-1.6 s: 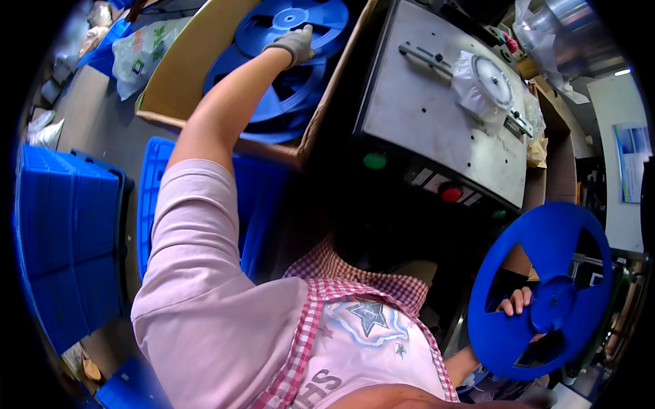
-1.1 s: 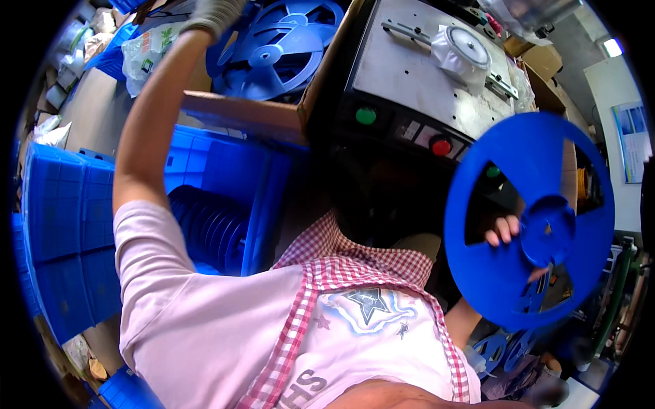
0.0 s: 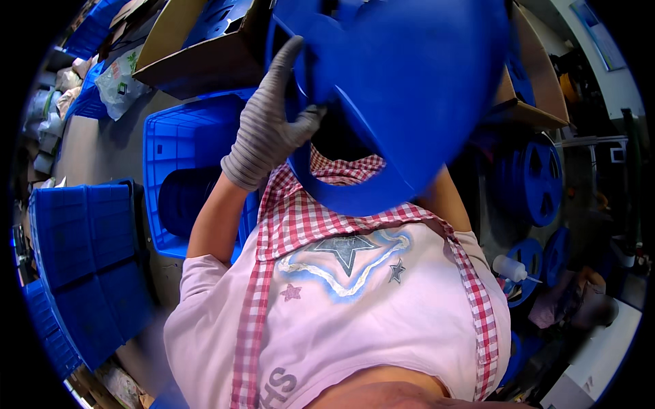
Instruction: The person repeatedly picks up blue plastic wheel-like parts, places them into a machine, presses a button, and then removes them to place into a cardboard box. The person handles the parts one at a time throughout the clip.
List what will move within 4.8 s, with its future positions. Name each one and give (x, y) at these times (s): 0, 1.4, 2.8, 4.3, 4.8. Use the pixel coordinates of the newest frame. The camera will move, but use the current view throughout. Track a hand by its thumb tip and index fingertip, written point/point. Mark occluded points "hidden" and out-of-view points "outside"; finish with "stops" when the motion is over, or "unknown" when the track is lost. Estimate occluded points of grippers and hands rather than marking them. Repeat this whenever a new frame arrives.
blue plastic reel half with hub: (409, 77) (370, 54) outside outside outside
flat blue plastic reel half: (353, 92) (319, 75) outside outside outside
blue plastic reel half with hub: hidden hidden hidden (553, 82) (597, 125)
left hand: (314, 112)/(293, 57) (311, 76)/(296, 43) outside outside outside
right hand: (394, 72)/(380, 45) (341, 71)/(341, 36) outside (552, 81)/(551, 81) (592, 152)/(578, 116)

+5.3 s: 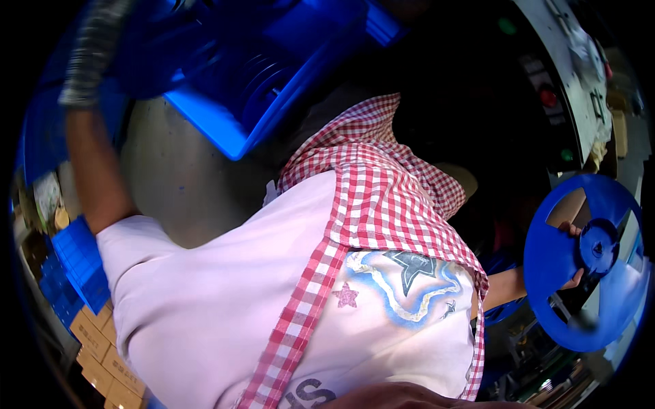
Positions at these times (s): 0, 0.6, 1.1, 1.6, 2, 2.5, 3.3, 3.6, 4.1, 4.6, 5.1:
blue plastic reel half with hub: (174, 36) (214, 30) hidden hidden hidden hidden hidden hidden hidden hidden hidden
flat blue plastic reel half: (169, 43) (209, 35) hidden hidden hidden hidden hidden hidden hidden hidden hidden
blue plastic reel half with hub: (610, 271) (609, 247) (617, 283) (627, 267) (596, 166) (591, 226) (564, 128) (565, 130) (569, 140) (570, 140) (541, 93)
flat blue plastic reel half: hidden hidden outside hidden (595, 148) (544, 141) (522, 99) (527, 104) (534, 107) (537, 108) (507, 72)
left hand: (151, 2)/outside (269, 20)/(279, 8) outside unknown

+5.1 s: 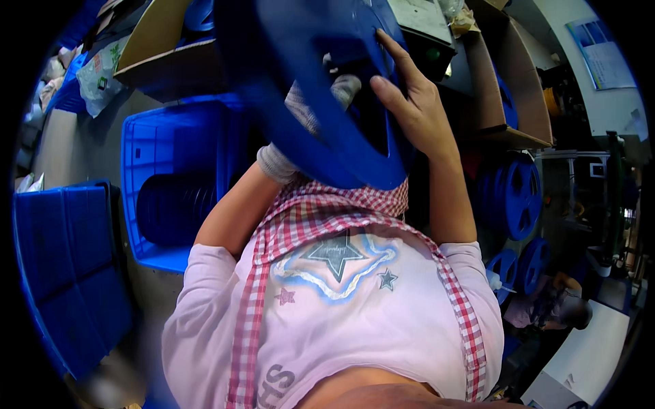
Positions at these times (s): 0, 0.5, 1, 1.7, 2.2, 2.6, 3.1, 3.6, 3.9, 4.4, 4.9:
blue plastic reel half with hub: (333, 72) outside outside outside outside outside outside (85, 284) (146, 254) (135, 254) (145, 251)
flat blue plastic reel half: (307, 82) outside outside outside outside outside outside (87, 288) (150, 258) (138, 259) (148, 256)
blue plastic reel half with hub: hidden hidden hidden (553, 112) (519, 108) (594, 108) (582, 205) (577, 195) (558, 138) (538, 96) (536, 87)
left hand: (353, 88)/(343, 52) outside outside (237, 23)/outside outside outside unknown
right hand: (371, 86)/(384, 36) outside outside (552, 59)/(555, 51) (501, 77)/(505, 85) (586, 107)/(577, 97) (576, 252)/(577, 186) (592, 222)/(581, 188) (585, 164)/(560, 128) (585, 123)/(551, 86) (576, 113)/(539, 78)

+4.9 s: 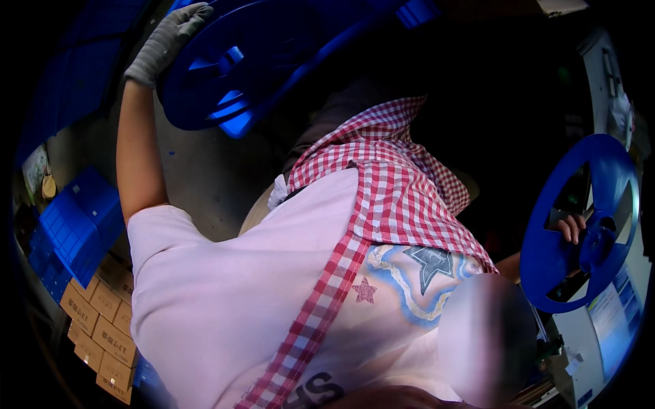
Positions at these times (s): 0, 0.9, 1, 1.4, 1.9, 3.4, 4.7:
blue plastic reel half with hub: (233, 56) (241, 46) (244, 53) (251, 55) (256, 60) (294, 65) (296, 92)
flat blue plastic reel half: (227, 62) (237, 54) (240, 61) (249, 65) (253, 76) (294, 83) (302, 103)
blue plastic reel half with hub: (587, 233) (601, 269) (606, 242) (412, 17) (391, 15) (374, 42) (606, 150)
left hand: (204, 20)/(207, 11) (211, 12)/(211, 0) (215, 15)/(214, 3) (222, 21)/(224, 13) (184, 61)/(195, 35) (271, 62)/(283, 52) (288, 75)/(272, 63)
right hand: (587, 259)/(590, 230) (596, 284)/(596, 257) (592, 258)/(584, 233) (417, 4)/(389, 15) (395, 14)/(384, 22) (380, 24)/(368, 31) (612, 244)/(601, 159)

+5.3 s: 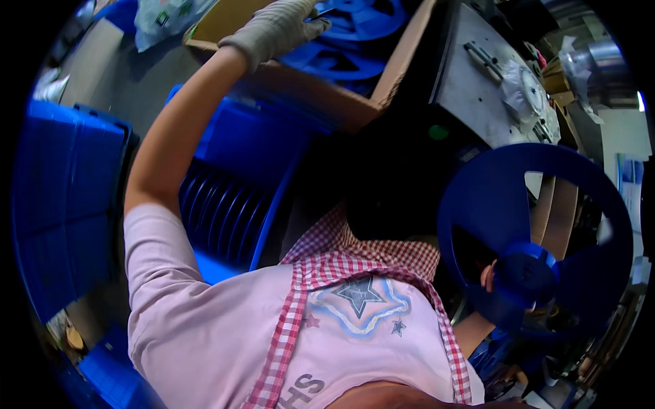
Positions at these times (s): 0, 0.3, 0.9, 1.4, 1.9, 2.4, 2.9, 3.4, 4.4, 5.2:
blue plastic reel half with hub: (530, 261) (530, 293) (525, 267) (486, 225) (505, 245) (471, 215) (467, 190) (463, 169) (474, 193) (448, 176)
flat blue plastic reel half: (353, 12) (321, 11) outside (421, 160) (462, 242) (465, 259) (423, 229) (374, 154) (400, 175) (396, 168)
left hand: (315, 30)/(317, 11) (330, 26)/(308, 8) outside (309, 243)/(303, 195) (418, 264)/(445, 246) (476, 256)/(503, 282) (460, 171)/(518, 204) (412, 199)/(404, 110) (437, 210)/(459, 187) (463, 227)/(475, 190)
right hand: (519, 312)/(514, 262) (517, 316)/(516, 271) (504, 310)/(526, 277) (486, 267)/(515, 247) (500, 263)/(514, 227) (507, 253)/(503, 212) (505, 234)/(497, 190) (497, 207)/(526, 152) (469, 214)/(488, 160) (483, 222)/(509, 154)

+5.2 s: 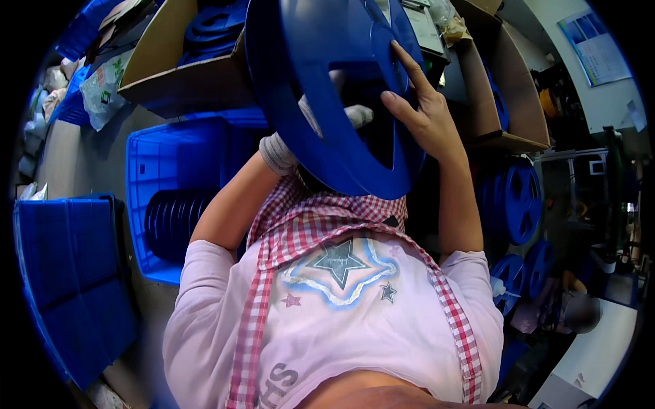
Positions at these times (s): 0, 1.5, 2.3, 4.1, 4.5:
blue plastic reel half with hub: (353, 82) outside outside hidden (149, 200)
flat blue plastic reel half: (312, 92) outside outside hidden (155, 205)
blue plastic reel half with hub: hidden hidden (498, 88) (497, 119) (487, 113)
left hand: (369, 107)/(372, 78) (290, 47)/(273, 9) (269, 75)/(273, 49) unknown
right hand: (385, 95)/(398, 45) (428, 36)/outside (496, 79)/(501, 73) (528, 169)/(497, 118) (514, 152)/(478, 106)

